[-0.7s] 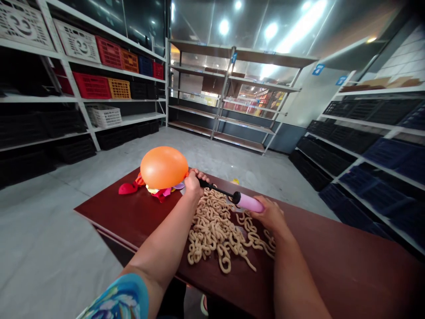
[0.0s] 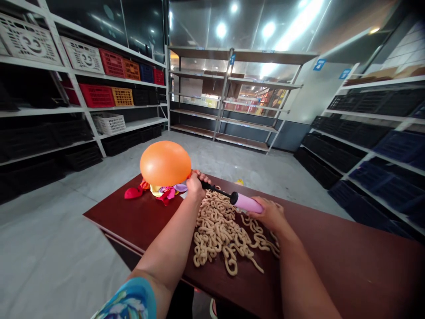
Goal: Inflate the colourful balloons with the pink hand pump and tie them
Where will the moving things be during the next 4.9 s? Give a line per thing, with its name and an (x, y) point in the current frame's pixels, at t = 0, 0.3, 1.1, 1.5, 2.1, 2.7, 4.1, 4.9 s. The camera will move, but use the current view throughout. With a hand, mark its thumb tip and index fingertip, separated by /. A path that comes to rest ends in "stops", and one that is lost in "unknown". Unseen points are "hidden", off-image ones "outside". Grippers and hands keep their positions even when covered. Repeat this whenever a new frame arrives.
orange balloon: (165, 164) (167, 165) (163, 168) (173, 166) (161, 165) (165, 162) (182, 164) (234, 160)
pink hand pump: (243, 201) (245, 203) (250, 203) (231, 199) (247, 201) (239, 200) (299, 227) (303, 240)
left hand: (202, 174)/(199, 175) (203, 174)/(200, 176) (201, 174)/(197, 174) (210, 177)/(207, 178) (200, 174)/(197, 175) (203, 174)/(200, 175) (214, 182)/(212, 182) (234, 196)/(233, 200)
right hand: (251, 212)/(251, 200) (250, 212)/(251, 200) (256, 213)/(257, 200) (236, 209)/(238, 196) (252, 211)/(254, 199) (244, 210)/(246, 198) (267, 204)/(270, 201) (245, 200)/(242, 196)

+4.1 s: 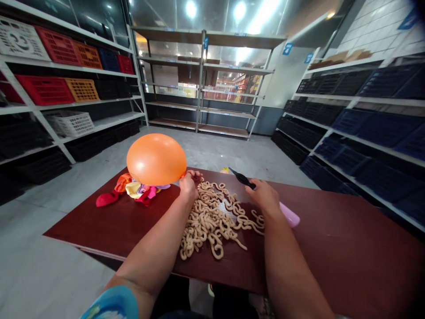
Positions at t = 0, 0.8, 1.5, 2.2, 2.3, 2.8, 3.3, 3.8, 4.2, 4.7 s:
orange balloon: (157, 159) (211, 149) (254, 159) (255, 153) (235, 142) (188, 141) (226, 159) (222, 160) (222, 157) (169, 144)
pink hand pump: (274, 203) (275, 215) stops
beige tying band: hidden hidden hidden hidden hidden (213, 196) (217, 188) (224, 182) (221, 179) (185, 166)
left hand: (194, 174)/(192, 174) (215, 185)/(214, 189) (229, 199)/(230, 201) (220, 180)/(219, 186) (209, 173)/(208, 178) (198, 166)/(199, 170) (215, 176)/(215, 182) (219, 182)/(221, 186) (210, 171)/(209, 177) (184, 160)/(187, 166)
right hand: (246, 187)/(249, 184) (225, 186)/(222, 183) (223, 186)/(215, 185) (223, 187)/(219, 181) (217, 194)/(214, 186) (223, 193)/(222, 193) (227, 187)/(228, 185) (233, 182)/(234, 181) (237, 179)/(237, 181) (226, 192)/(223, 192)

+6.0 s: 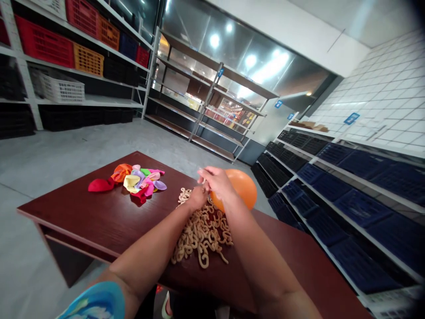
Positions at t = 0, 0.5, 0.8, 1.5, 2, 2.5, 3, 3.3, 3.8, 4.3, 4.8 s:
orange balloon: (239, 190) (205, 159) (214, 166) (228, 172) (217, 175) (219, 178) (217, 174) (216, 172) (217, 173) (217, 173) (222, 174)
beige tying band: (205, 184) (195, 180) (207, 185) (212, 192) (210, 190) (213, 191) (213, 193) (214, 193) (215, 194) (213, 191) (217, 194)
left hand: (211, 189)/(210, 193) (207, 180)/(204, 185) (214, 189)/(210, 191) (216, 189)/(212, 196) (210, 187)/(209, 195) (211, 189)/(211, 197) (214, 193)/(212, 197) (213, 195)/(213, 196) (215, 194)/(213, 197) (215, 191)/(213, 195) (217, 193)/(215, 197)
right hand: (200, 170)/(199, 175) (218, 187)/(213, 194) (210, 195)/(208, 190) (215, 194)/(213, 196) (214, 197)/(212, 196) (218, 196)/(216, 194) (216, 197)/(217, 194) (216, 197)/(216, 196) (216, 196)/(217, 199) (216, 195)/(215, 192) (218, 195)/(219, 196)

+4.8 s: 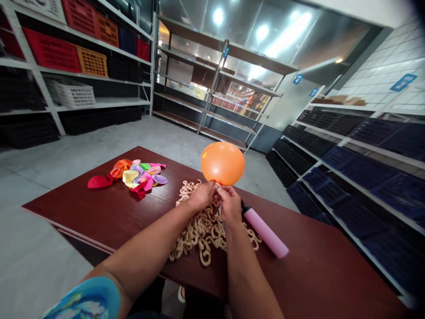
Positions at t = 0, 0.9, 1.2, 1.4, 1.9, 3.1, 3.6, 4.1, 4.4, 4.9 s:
orange balloon: (223, 163) (219, 166) (221, 163) (218, 166) (219, 166) (218, 159) (223, 157) (208, 163) (207, 165) (218, 162)
left hand: (218, 185)/(217, 189) (215, 184)/(213, 188) (214, 183)/(213, 188) (214, 184)/(213, 188) (214, 182)/(214, 189) (215, 184)/(215, 188) (217, 186)/(216, 189) (226, 196)/(219, 203) (226, 200)/(217, 204) (217, 193)/(217, 191)
right hand: (218, 187)/(221, 188) (218, 186)/(218, 187) (216, 187)/(215, 183) (216, 187)/(216, 184) (220, 186)/(217, 186) (222, 185)/(219, 185) (222, 187)/(219, 185) (229, 186)/(225, 185) (228, 187)/(225, 186) (216, 187)/(216, 186)

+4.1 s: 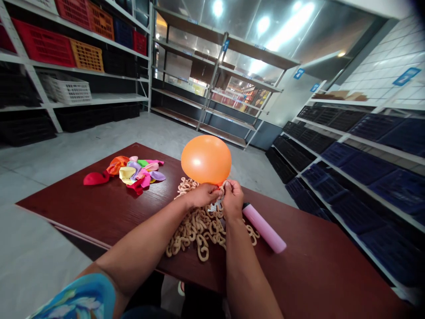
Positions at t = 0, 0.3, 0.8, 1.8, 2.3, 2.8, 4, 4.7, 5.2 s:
orange balloon: (207, 159) (205, 162) (216, 159) (202, 151) hidden hidden hidden hidden hidden
pink hand pump: (262, 226) (262, 226) (262, 226) (262, 226) (262, 226) hidden (255, 221) (227, 198) (226, 197)
red balloon with gold print: (135, 188) (135, 188) (135, 188) (135, 188) (133, 187) (175, 167) (181, 169) (182, 170) (185, 170)
beige tying band: (224, 185) (222, 187) (216, 183) (194, 167) hidden hidden hidden hidden hidden
left hand: (224, 193)/(217, 200) (224, 197)/(215, 201) (216, 190)/(216, 188) (214, 197)/(213, 195) unknown
right hand: (228, 183)/(224, 182) (227, 184)/(223, 183) (215, 184)/(215, 183) (194, 166)/(200, 163) (127, 193)/(136, 190) (177, 166)/(176, 167) (247, 216)/(249, 211) (226, 204)/(227, 190) (225, 204)/(227, 190)

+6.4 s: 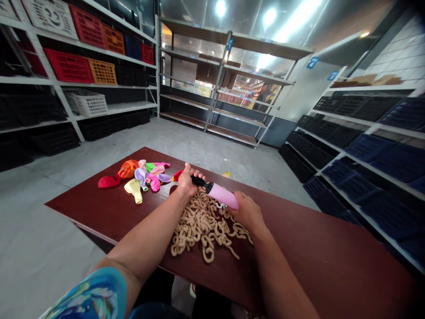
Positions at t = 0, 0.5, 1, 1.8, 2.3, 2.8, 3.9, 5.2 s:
pink hand pump: (220, 193) (233, 195) (227, 191) (225, 192) (233, 194) (222, 190) (234, 193) (227, 192)
red balloon with gold print: (177, 176) (166, 169) (178, 156) (180, 152) (168, 155) (173, 153) (162, 152) (171, 153)
left hand: (186, 161)/(190, 176) (179, 159)/(183, 172) (196, 151)/(198, 166) (200, 154)/(197, 168) (188, 152)/(186, 165) (194, 153)/(193, 167) (184, 151)/(185, 163) (194, 155)/(193, 168)
right hand: (230, 207)/(233, 195) (246, 207)/(248, 199) (235, 203)/(241, 198) (231, 203)/(235, 199) (243, 205)/(245, 199) (232, 204)/(234, 195) (243, 205)/(245, 199) (236, 204)/(240, 198)

